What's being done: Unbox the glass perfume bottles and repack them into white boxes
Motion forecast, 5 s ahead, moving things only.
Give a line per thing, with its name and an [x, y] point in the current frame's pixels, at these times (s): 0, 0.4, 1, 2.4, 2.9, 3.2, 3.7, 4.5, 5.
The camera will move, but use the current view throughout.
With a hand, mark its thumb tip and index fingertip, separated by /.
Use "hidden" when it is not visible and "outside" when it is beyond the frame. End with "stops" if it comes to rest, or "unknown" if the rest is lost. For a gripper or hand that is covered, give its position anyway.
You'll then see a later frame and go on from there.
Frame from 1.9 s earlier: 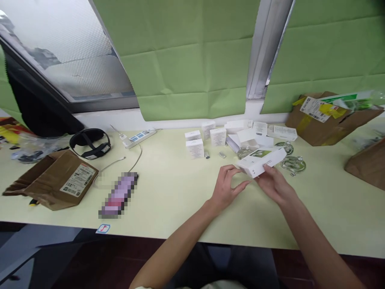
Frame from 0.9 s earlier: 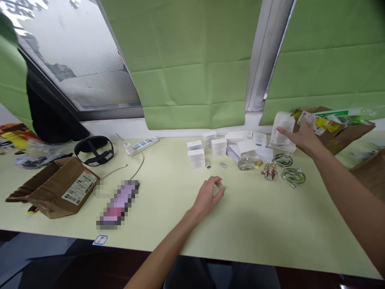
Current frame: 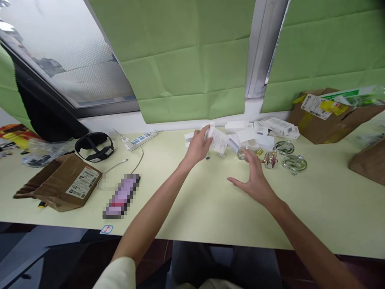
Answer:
white printed perfume box: [218, 140] [231, 190] [236, 190] [236, 191] [295, 147] [263, 120] stops
white cardboard insert: hidden hidden hidden [216, 192] [219, 192] [219, 179] [219, 148] [222, 118] [222, 118]
round pink glass perfume bottle: hidden hidden hidden hidden hidden [223, 194] [252, 202] [247, 184] [243, 191]
gold bottle cap: hidden hidden hidden hidden hidden [210, 193] [235, 196] [235, 178] [231, 154]
left hand: [211, 140]/[211, 127] [224, 197]/[220, 178] [216, 201]/[219, 192] [217, 204]/[221, 182] [203, 204]/[207, 180] [208, 176]/[210, 180] [211, 147]/[209, 153] [215, 171]/[214, 168] [233, 187]/[229, 191]
right hand: [230, 177]/[239, 150] [237, 202]/[233, 174] [242, 203]/[238, 176] [241, 204]/[237, 176] [295, 160]/[300, 130] [252, 180]/[245, 175] [249, 214]/[245, 185] [243, 193]/[242, 172] [243, 203]/[237, 179]

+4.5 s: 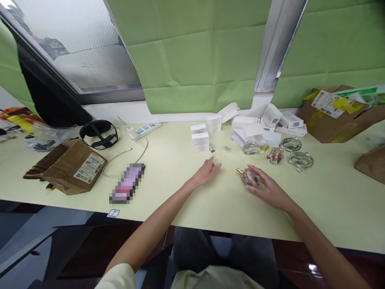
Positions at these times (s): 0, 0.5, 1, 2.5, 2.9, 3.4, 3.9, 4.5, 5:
round pink glass perfume bottle: [251, 178] [247, 184] [247, 173] [255, 165] [258, 158] stops
gold bottle cap: [239, 172] [238, 148] stops
white printed perfume box: [200, 142] [200, 142] [200, 142] [200, 142] [198, 140] [201, 144] [229, 181] [238, 184] [240, 183]
left hand: [220, 164]/[218, 161] [238, 180]/[233, 183] [239, 169]/[233, 174] [228, 157]/[224, 159] [215, 143]/[214, 134] [197, 138]/[199, 131] [220, 178]/[216, 167] [224, 197]/[223, 173] [219, 194]/[226, 190]
right hand: [247, 186]/[247, 166] [247, 195]/[242, 172] [245, 183]/[244, 162] [251, 170]/[258, 151] [255, 165]/[260, 144] [252, 164]/[264, 144] [231, 194]/[229, 166] [244, 197]/[242, 169] [245, 196]/[243, 169]

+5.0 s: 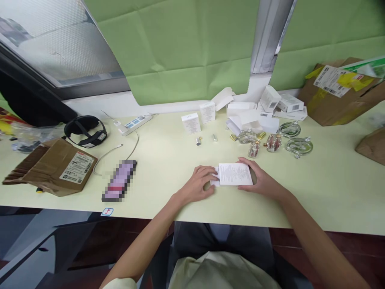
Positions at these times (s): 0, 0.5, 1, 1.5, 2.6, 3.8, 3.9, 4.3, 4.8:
white printed perfume box: [235, 174] [235, 174] [235, 174] [236, 174] [270, 104] stops
white cardboard insert: hidden hidden hidden [215, 175] [213, 165] [217, 131] stops
round clear glass perfume bottle: hidden hidden hidden hidden [218, 177] [244, 176] [239, 174] [242, 165] [237, 170]
silver bottle cap: hidden hidden hidden hidden [203, 177] [231, 172] [228, 170] [207, 154] [216, 150]
left hand: [213, 187]/[220, 182] [218, 183]/[216, 190] [218, 180]/[220, 174] [217, 186]/[222, 166] [202, 165]/[206, 165] [232, 178]/[233, 169] [229, 174]/[229, 169] [208, 154]/[209, 156] [226, 166]/[226, 167]
right hand: [240, 188]/[239, 159] [240, 187]/[239, 159] [240, 187]/[239, 158] [240, 187]/[239, 158] [246, 179]/[238, 176] [240, 186]/[236, 164] [235, 185]/[230, 164] [237, 174]/[237, 156] [234, 179]/[232, 160]

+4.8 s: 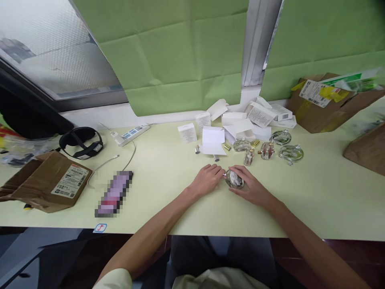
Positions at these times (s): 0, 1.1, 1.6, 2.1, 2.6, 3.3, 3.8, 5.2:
round clear glass perfume bottle: [234, 179] [228, 181] [228, 184] [230, 181] [225, 185] [224, 187] [231, 165] [229, 161]
left hand: [223, 175]/[223, 176] [215, 178]/[215, 181] [221, 180]/[218, 180] [222, 177]/[220, 176] [218, 177]/[210, 187] [221, 183]/[215, 187] [212, 161]/[212, 160] unknown
right hand: [232, 188]/[228, 169] [226, 190]/[223, 171] [225, 192]/[223, 173] [227, 188]/[226, 170] [226, 191]/[220, 175] [221, 187]/[216, 186] [227, 164]/[223, 156] unknown

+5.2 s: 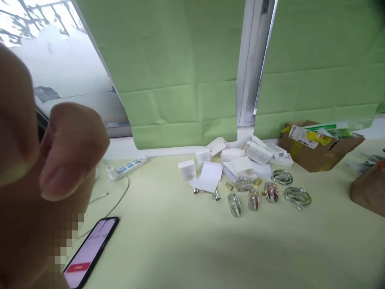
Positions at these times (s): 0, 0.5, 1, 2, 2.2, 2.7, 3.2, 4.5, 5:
white printed perfume box: [187, 169] [187, 169] [190, 167] [243, 248] stops

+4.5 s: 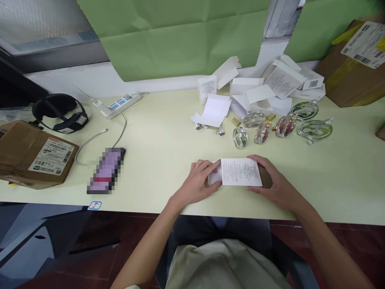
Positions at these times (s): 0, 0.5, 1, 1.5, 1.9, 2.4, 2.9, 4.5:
white printed perfume box: [241, 172] [240, 173] [264, 175] [319, 103] hidden hidden hidden hidden
white cardboard insert: [215, 176] [215, 177] [224, 175] [216, 171] [214, 172] [260, 157] [250, 60] [250, 60]
round yellowish glass perfume bottle: hidden hidden hidden hidden hidden [211, 177] [219, 176] [225, 163]
gold bottle cap: hidden hidden [202, 170] [194, 170] [196, 172] [196, 173] [205, 172] [209, 126]
left hand: [219, 183]/[223, 162] [219, 179]/[223, 172] [203, 176]/[207, 169] [195, 175]/[199, 168] [200, 180]/[204, 169] [198, 176]/[202, 171] [207, 176]/[212, 171] [192, 143]/[187, 128]
right hand: [247, 186]/[249, 157] [248, 188]/[248, 158] [273, 190]/[276, 160] [337, 111]/outside [217, 190]/[209, 164] [263, 167]/[253, 132] [212, 193]/[210, 164] [219, 170]/[217, 149]

